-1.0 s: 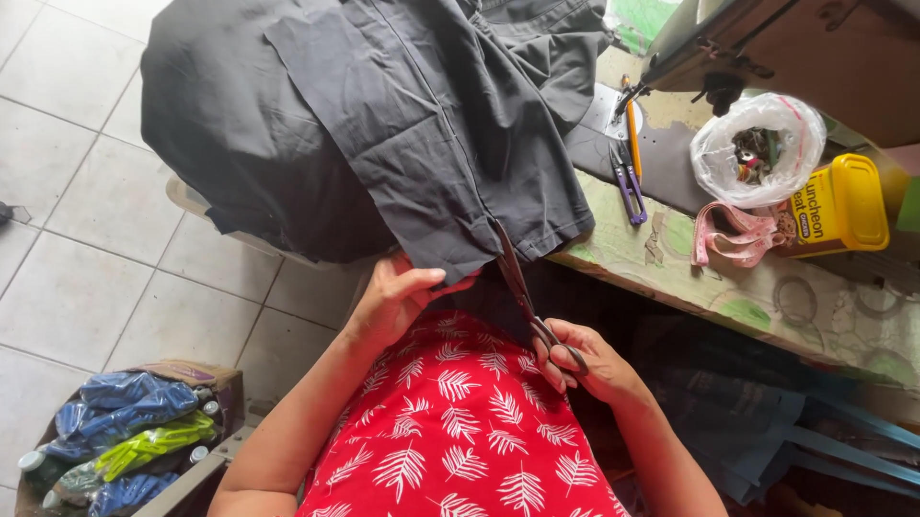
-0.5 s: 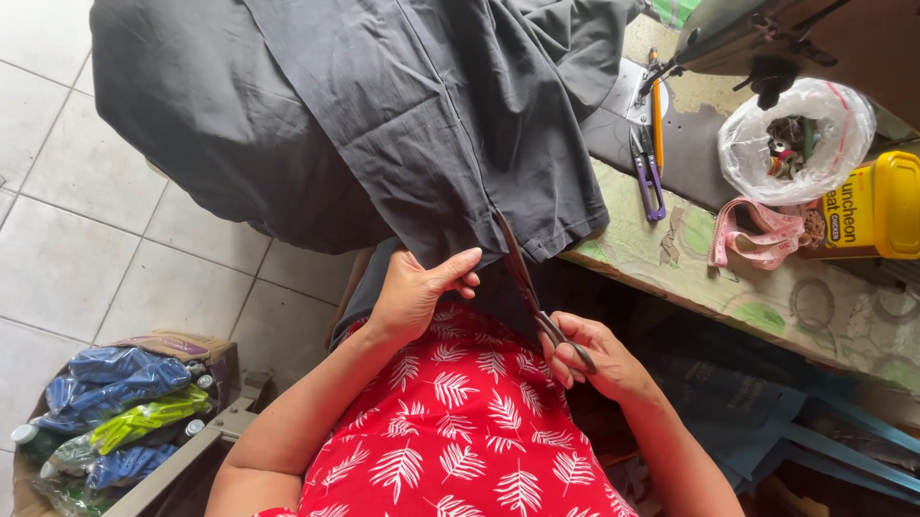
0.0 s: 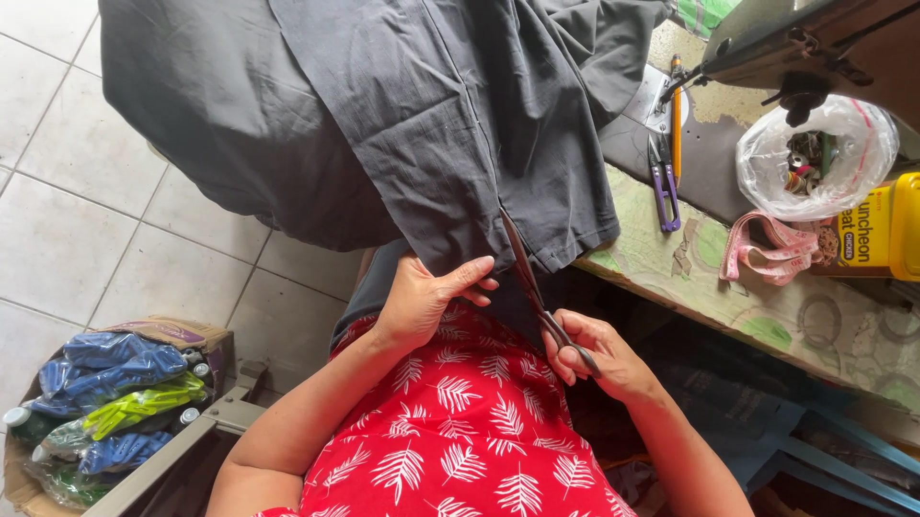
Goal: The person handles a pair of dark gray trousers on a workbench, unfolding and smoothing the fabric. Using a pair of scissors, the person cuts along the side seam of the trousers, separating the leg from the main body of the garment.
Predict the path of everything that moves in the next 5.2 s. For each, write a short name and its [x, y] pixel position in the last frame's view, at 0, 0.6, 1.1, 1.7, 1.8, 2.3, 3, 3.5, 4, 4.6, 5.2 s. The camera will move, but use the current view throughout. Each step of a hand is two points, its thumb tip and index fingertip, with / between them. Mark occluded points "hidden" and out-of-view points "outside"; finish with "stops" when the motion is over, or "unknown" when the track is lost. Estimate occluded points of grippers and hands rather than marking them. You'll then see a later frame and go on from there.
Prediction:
large metal scissors: [539, 302] [539, 306] [527, 281] [519, 265] [518, 264] [510, 244] [492, 215] [483, 195] [468, 180] [448, 162] [434, 144]
dark gray trouser leg piece: [460, 136] [460, 127] [455, 123] [444, 127] [441, 127] [442, 126] [435, 116] [431, 113] [427, 116] [424, 115] [419, 116]
left hand: [490, 262]/[489, 261] [491, 266]/[489, 264] [494, 269]/[491, 267] [490, 278]/[488, 272] [488, 278]/[485, 270] [492, 281]/[491, 273] [489, 283]/[487, 276] [490, 285]/[488, 280] [489, 289]/[488, 285] [482, 293]/[480, 294] [478, 296]/[472, 303]
right hand: [557, 354]/[548, 358] [549, 359]/[556, 366] [543, 338]/[544, 346] [535, 316]/[533, 325] [529, 320]/[533, 326] [529, 293]/[530, 307] [511, 264]/[515, 280] [499, 241]/[507, 258] [487, 230]/[497, 247] [465, 202]/[499, 223] [448, 182]/[485, 194]

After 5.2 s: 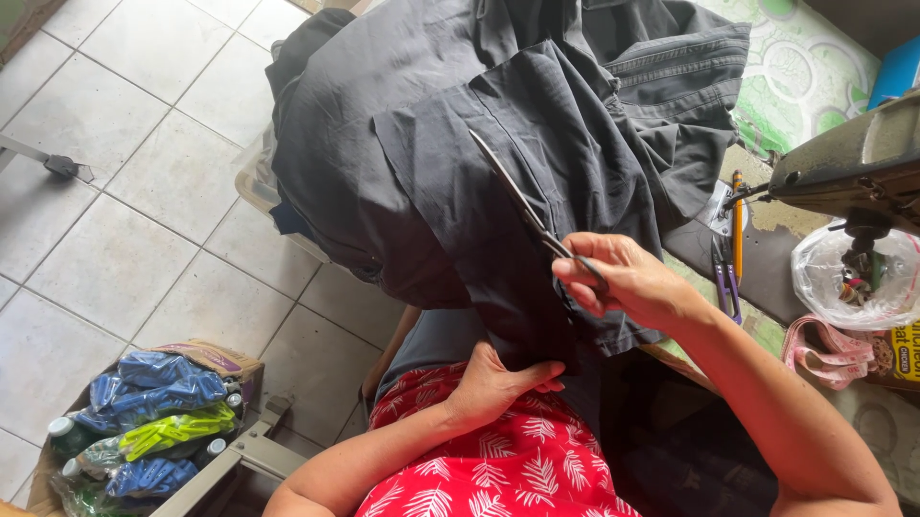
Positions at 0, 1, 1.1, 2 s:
large metal scissors: [543, 233] [508, 190] [508, 193] [490, 158]
left hand: [558, 367]/[551, 372] [553, 372]/[544, 381] [553, 375]/[549, 379] [555, 385]/[545, 392]
right hand: [553, 266]/[583, 279] [522, 223]/[560, 237] [521, 229]/[564, 234] [496, 185]/[521, 208]

